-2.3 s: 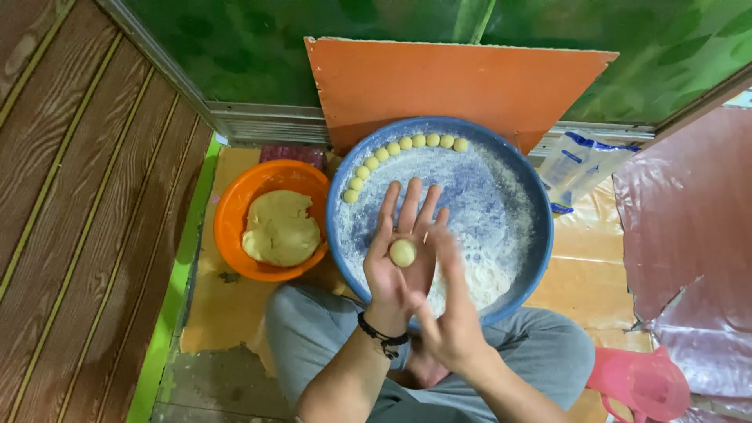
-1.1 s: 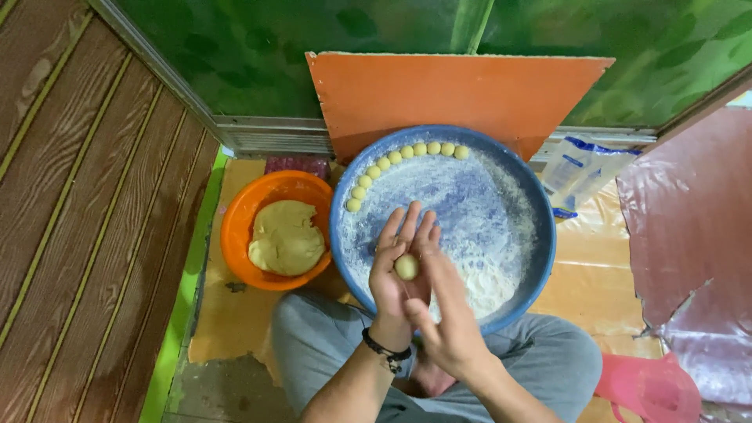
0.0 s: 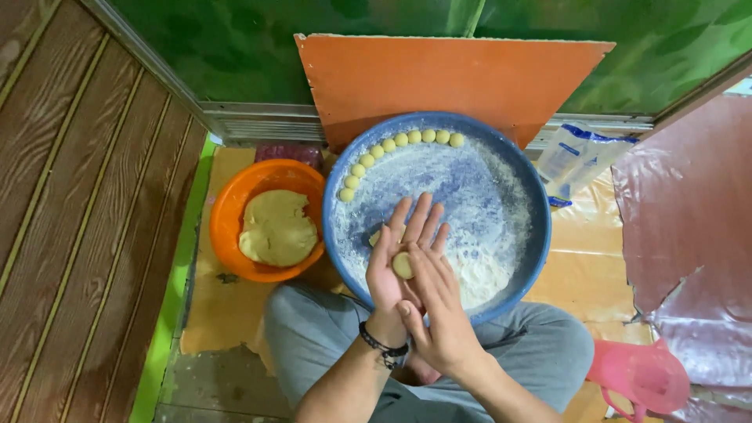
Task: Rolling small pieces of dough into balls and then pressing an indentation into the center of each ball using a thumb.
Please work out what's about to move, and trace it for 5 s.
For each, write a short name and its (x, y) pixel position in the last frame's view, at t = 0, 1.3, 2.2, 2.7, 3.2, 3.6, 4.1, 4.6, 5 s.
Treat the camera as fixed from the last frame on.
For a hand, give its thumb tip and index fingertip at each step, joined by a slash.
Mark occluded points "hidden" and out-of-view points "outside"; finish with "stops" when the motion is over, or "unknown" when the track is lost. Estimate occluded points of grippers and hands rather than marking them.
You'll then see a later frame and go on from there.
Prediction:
left hand: (384, 230)/(410, 200) (390, 216)/(438, 202) (364, 217)/(415, 197) (388, 218)/(421, 202) (391, 231)/(394, 192) (377, 223)/(403, 187) (375, 221)/(412, 194) (400, 232)/(415, 196) (385, 225)/(398, 191)
right hand: (398, 304)/(406, 255) (407, 296)/(405, 244) (387, 309)/(388, 250) (411, 275)/(414, 232) (398, 296)/(416, 241) (405, 289)/(407, 245) (415, 279)/(422, 232) (452, 261)/(456, 226) (439, 281)/(438, 251)

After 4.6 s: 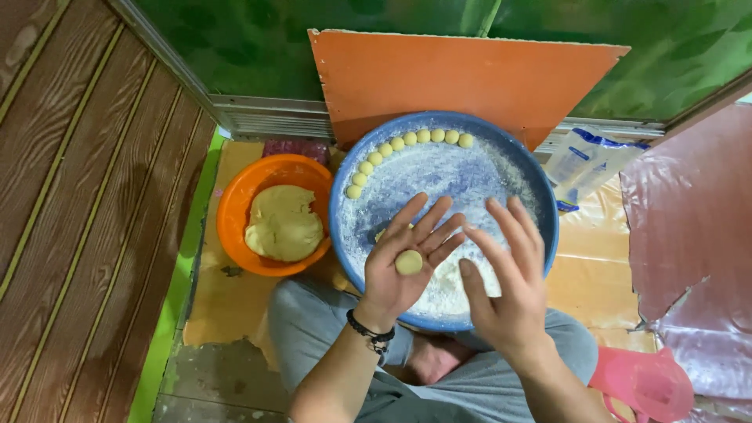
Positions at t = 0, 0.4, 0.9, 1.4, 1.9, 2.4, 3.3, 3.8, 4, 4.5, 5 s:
small yellow dough ball: (408, 263) (403, 255) (404, 253) (416, 275) (421, 268) (420, 269) (469, 178) (486, 147) stops
left hand: (408, 231)/(424, 196) (393, 224)/(407, 191) (377, 219)/(407, 192) (401, 229)/(442, 219) (399, 232)/(436, 219) (400, 234)/(434, 222) (395, 223)/(410, 215) (442, 271)/(455, 266) (460, 287)/(474, 285) (479, 304)/(495, 302) (402, 222)/(428, 207)
right hand: (461, 261)/(466, 227) (446, 281)/(447, 251) (405, 291)/(410, 236) (420, 274)/(403, 256) (414, 282)/(417, 253) (414, 286)/(412, 261) (435, 230)/(434, 229) (479, 157)/(488, 137) (475, 160)/(482, 145) (474, 161)/(483, 141) (435, 251)/(435, 243)

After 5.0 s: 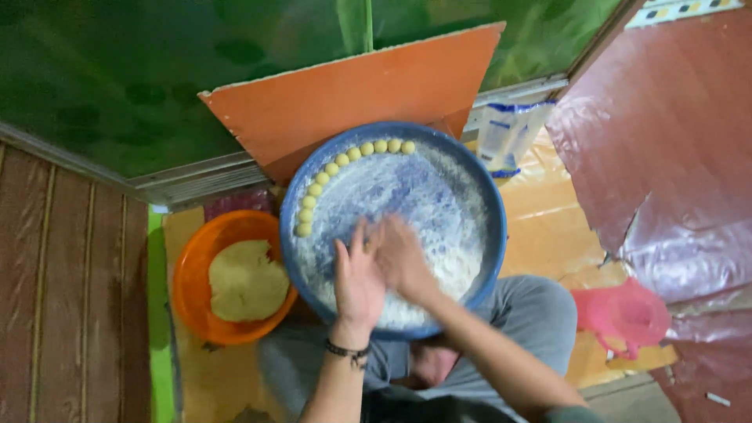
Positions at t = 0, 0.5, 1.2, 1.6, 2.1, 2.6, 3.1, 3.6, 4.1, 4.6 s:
small yellow dough piece: hidden hidden hidden hidden hidden hidden hidden (390, 250) (381, 265) (394, 284)
left hand: (334, 241)/(362, 216) (336, 244)/(368, 204) (340, 233)/(338, 203) (371, 257)/(366, 222) (377, 246)/(365, 240) (383, 249)/(369, 246) (376, 255)/(369, 226) (365, 246)/(362, 227) (374, 272)/(379, 257) (376, 289)/(382, 283)
right hand: (375, 260)/(375, 251) (395, 255)/(393, 220) (380, 262)/(377, 234) (366, 261)/(365, 229) (366, 249)/(375, 245) (370, 252)/(374, 242) (395, 237)/(388, 238) (390, 253)/(385, 233) (381, 272)/(383, 254) (384, 284)/(384, 281)

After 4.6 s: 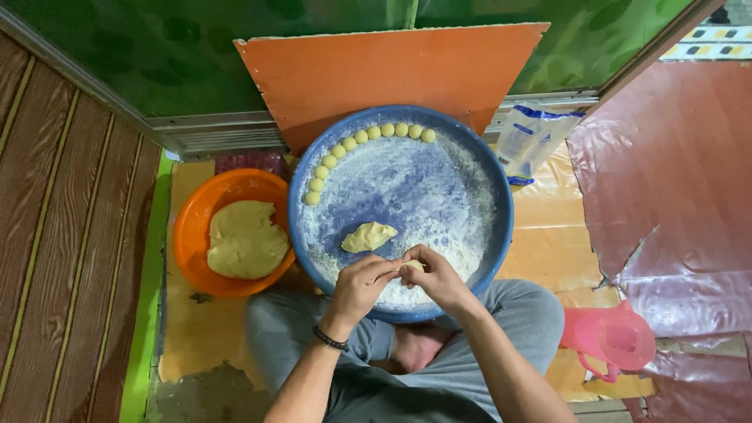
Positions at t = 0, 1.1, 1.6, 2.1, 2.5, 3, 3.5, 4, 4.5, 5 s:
small yellow dough piece: (412, 267) (410, 267) (402, 284) (391, 278) (382, 273) (370, 267) hidden hidden hidden hidden
left hand: (396, 269)/(403, 264) (404, 274)/(405, 261) (406, 290)/(408, 278) (375, 246)/(370, 226) (390, 267)/(392, 249) (355, 237)/(369, 226) (365, 291)/(415, 235) (368, 266)/(404, 236) (393, 292)/(412, 252) (376, 256)/(409, 243)
right hand: (402, 268)/(402, 264) (417, 267)/(415, 259) (414, 284)/(412, 284) (433, 249)/(433, 280) (443, 251)/(439, 273) (400, 286)/(393, 251) (377, 302)/(378, 228) (388, 266)/(398, 212) (394, 269)/(400, 222) (390, 293)/(389, 239)

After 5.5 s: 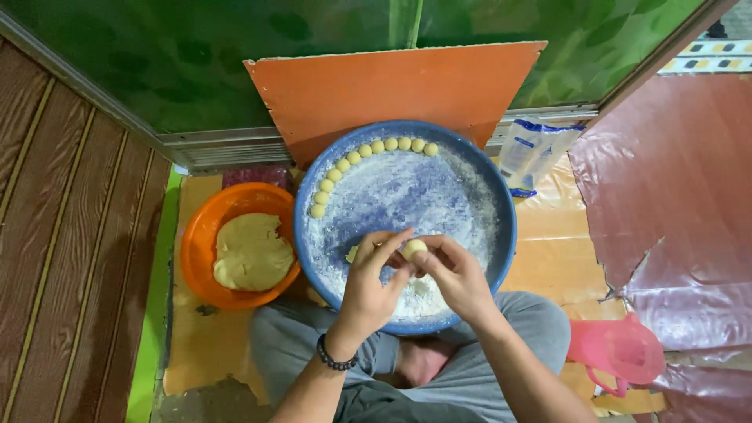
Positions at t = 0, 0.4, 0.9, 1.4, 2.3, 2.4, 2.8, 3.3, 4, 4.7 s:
small yellow dough piece: (414, 249) (410, 255) (405, 255) (412, 255) (413, 265) (415, 269) (407, 267) (397, 264) (403, 256) (405, 260)
left hand: (415, 264)/(413, 227) (409, 262)/(417, 236) (403, 254)/(402, 248) (409, 258)/(413, 251) (417, 278)/(425, 278) (417, 285)/(426, 282) (387, 261)/(411, 262) (404, 274)/(399, 262) (398, 266)/(401, 257) (405, 274)/(408, 261)
right hand: (416, 255)/(411, 245) (407, 260)/(401, 253) (411, 264)/(409, 250) (420, 248)/(416, 238) (410, 242)/(398, 250) (410, 245)/(396, 253) (398, 273)/(384, 246) (403, 269)/(401, 257) (411, 262)/(407, 253) (409, 259)/(407, 249)

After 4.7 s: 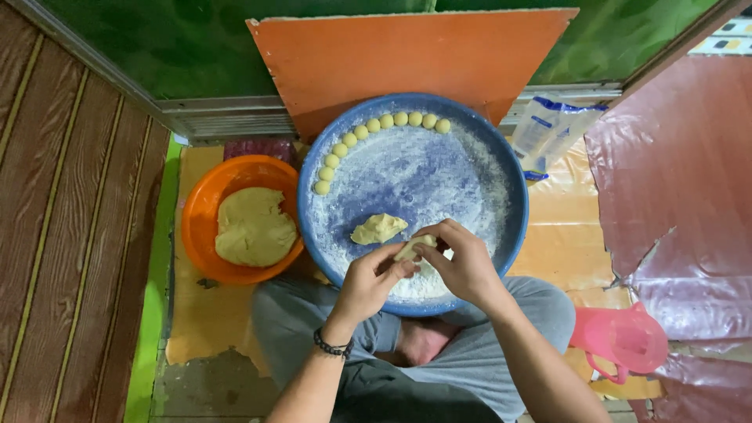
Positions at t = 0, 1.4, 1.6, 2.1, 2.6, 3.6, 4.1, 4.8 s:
small yellow dough piece: (415, 247) (402, 237) (403, 242) (407, 247) (416, 228) (412, 245) (412, 242) (407, 241)
left hand: (415, 260)/(417, 247) (404, 247)/(397, 218) (407, 246)/(404, 234) (389, 247)/(393, 235) (399, 243)/(397, 222) (406, 247)/(406, 234) (397, 254)/(399, 241) (406, 255)/(399, 214)
right hand: (419, 246)/(418, 236) (412, 244)/(411, 223) (417, 250)/(410, 236) (423, 253)/(421, 242) (425, 238)/(431, 223) (420, 248)/(419, 238) (426, 236)/(427, 216) (422, 220)/(403, 227)

